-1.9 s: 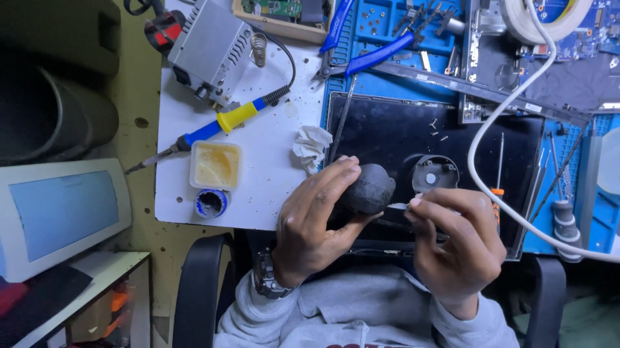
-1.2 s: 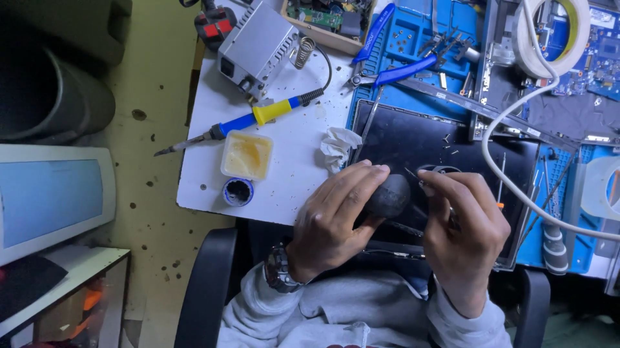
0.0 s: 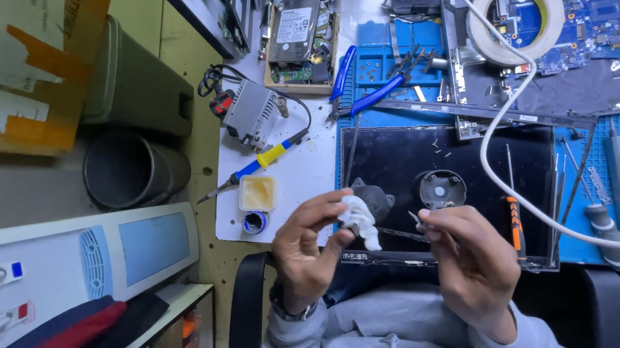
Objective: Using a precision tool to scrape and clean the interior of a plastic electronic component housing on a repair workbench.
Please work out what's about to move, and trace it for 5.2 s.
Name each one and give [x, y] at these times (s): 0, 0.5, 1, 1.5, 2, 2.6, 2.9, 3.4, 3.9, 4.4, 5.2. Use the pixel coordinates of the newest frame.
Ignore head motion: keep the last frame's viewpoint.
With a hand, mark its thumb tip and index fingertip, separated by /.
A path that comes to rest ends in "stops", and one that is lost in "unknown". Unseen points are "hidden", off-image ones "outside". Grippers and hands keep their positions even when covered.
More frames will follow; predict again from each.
dark grey domed plastic housing: [372, 201] [372, 201] [372, 201] [372, 201] [372, 201] [362, 201] [358, 201] [357, 202] [357, 202] [359, 203] [358, 198]
metal scalpel: [419, 222] [405, 249] [398, 256] [443, 235] [429, 226] [392, 222] [386, 217] [385, 212] [385, 210] [386, 204] [382, 209]
crumpled white tissue: [359, 220] [383, 243] [377, 246] [342, 199] [316, 165] stops
left hand: [349, 232]/[344, 208] [386, 244]/[365, 226] [380, 243]/[354, 253] [326, 186]/[327, 166] [405, 232]/[371, 182] [387, 217]/[356, 176] [387, 216]/[355, 182] [385, 210]/[352, 183] stops
right hand: [433, 229]/[427, 215] [402, 252]/[395, 242] [401, 256]/[394, 248] [453, 239]/[444, 226] [433, 233]/[432, 218] [400, 221]/[397, 211] [396, 216]/[393, 213] [398, 210]/[390, 207] [398, 208]/[390, 205] [400, 203]/[391, 199] [396, 207]/[388, 204]

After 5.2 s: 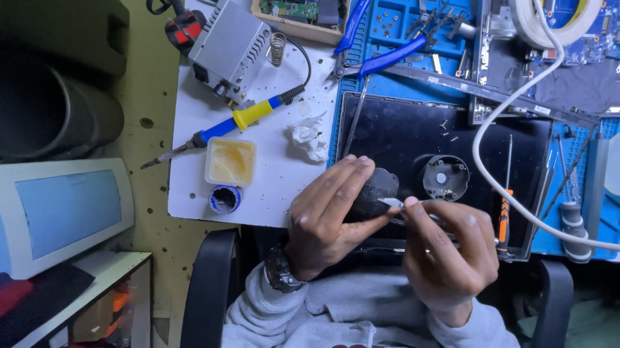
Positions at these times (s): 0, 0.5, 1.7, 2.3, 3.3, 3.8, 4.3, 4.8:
dark grey domed plastic housing: [376, 191] [375, 190] [375, 192] [377, 192] [378, 193] [389, 198] [380, 196] [381, 202]
metal scalpel: [400, 205] [406, 203] [407, 208] [406, 207] [406, 201] [412, 203] [412, 217] [414, 205]
left hand: [398, 203]/[370, 167] [402, 200]/[366, 163] [400, 203]/[366, 166] [402, 203]/[367, 165] [402, 203]/[369, 167] [410, 209]/[391, 172] [402, 208]/[394, 175] [400, 209]/[376, 181]
right hand: [417, 204]/[410, 200] [418, 203]/[416, 200] [420, 209]/[416, 204] [421, 206]/[415, 203] [418, 200]/[413, 197] [430, 200]/[419, 199] [426, 217]/[421, 214] [423, 204]/[422, 200]

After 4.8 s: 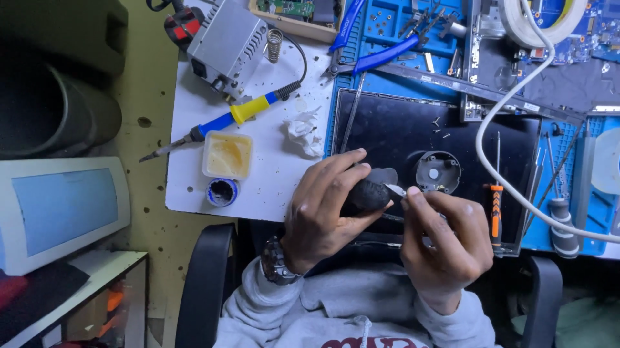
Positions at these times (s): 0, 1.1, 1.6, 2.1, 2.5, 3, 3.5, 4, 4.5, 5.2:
metal scalpel: [403, 193] [402, 194] [401, 198] [402, 202] [409, 191] [411, 190] [410, 189] [413, 199] [420, 206] [406, 204]
left hand: [391, 199]/[367, 170] [387, 195]/[374, 169] [388, 191]/[373, 163] [389, 195]/[374, 165] [391, 195]/[377, 168] [399, 201]/[366, 172] [403, 202]/[365, 172] [408, 208]/[380, 155] [389, 219]/[372, 175] [378, 206]/[371, 153]
right hand: [412, 193]/[411, 189] [409, 193]/[407, 191] [412, 198]/[407, 195] [414, 202]/[408, 201] [422, 191]/[415, 191] [420, 189]/[418, 189] [421, 190]/[416, 189] [423, 201]/[419, 195] [424, 205]/[428, 200] [420, 204]/[414, 198]

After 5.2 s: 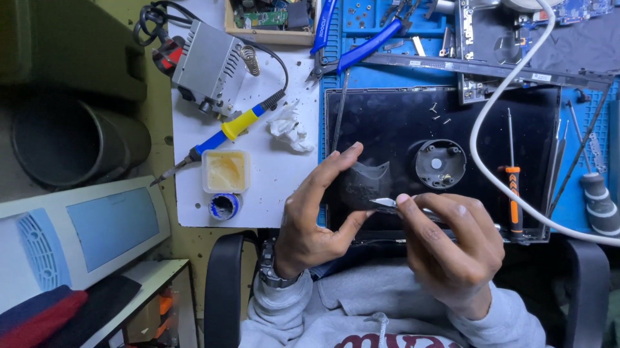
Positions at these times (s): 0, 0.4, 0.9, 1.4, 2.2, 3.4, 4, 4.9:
right hand: [410, 203]/[401, 198] [412, 189]/[404, 189] [412, 197]/[406, 193] [412, 191]/[409, 191] [411, 190]/[406, 188] [411, 191]/[407, 190] [410, 194]/[405, 190] [405, 202]/[400, 198]

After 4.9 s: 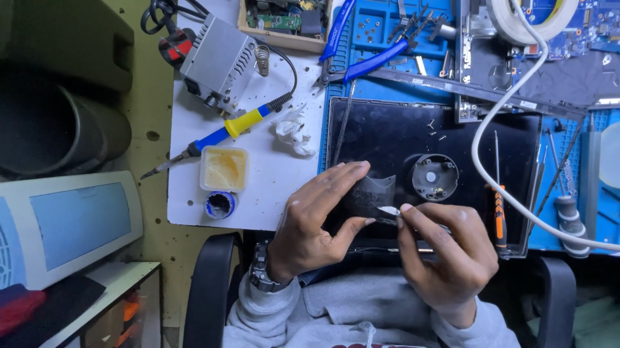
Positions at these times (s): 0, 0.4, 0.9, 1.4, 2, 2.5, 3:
metal scalpel: [398, 213] [404, 203] [400, 212] [407, 210] [409, 212] [413, 204] [413, 199]
right hand: [407, 211]/[403, 207] [411, 203]/[411, 198] [406, 211]/[406, 206] [411, 214]/[411, 208] [414, 212]/[417, 207] [419, 204]/[419, 199] [419, 199]/[421, 194]

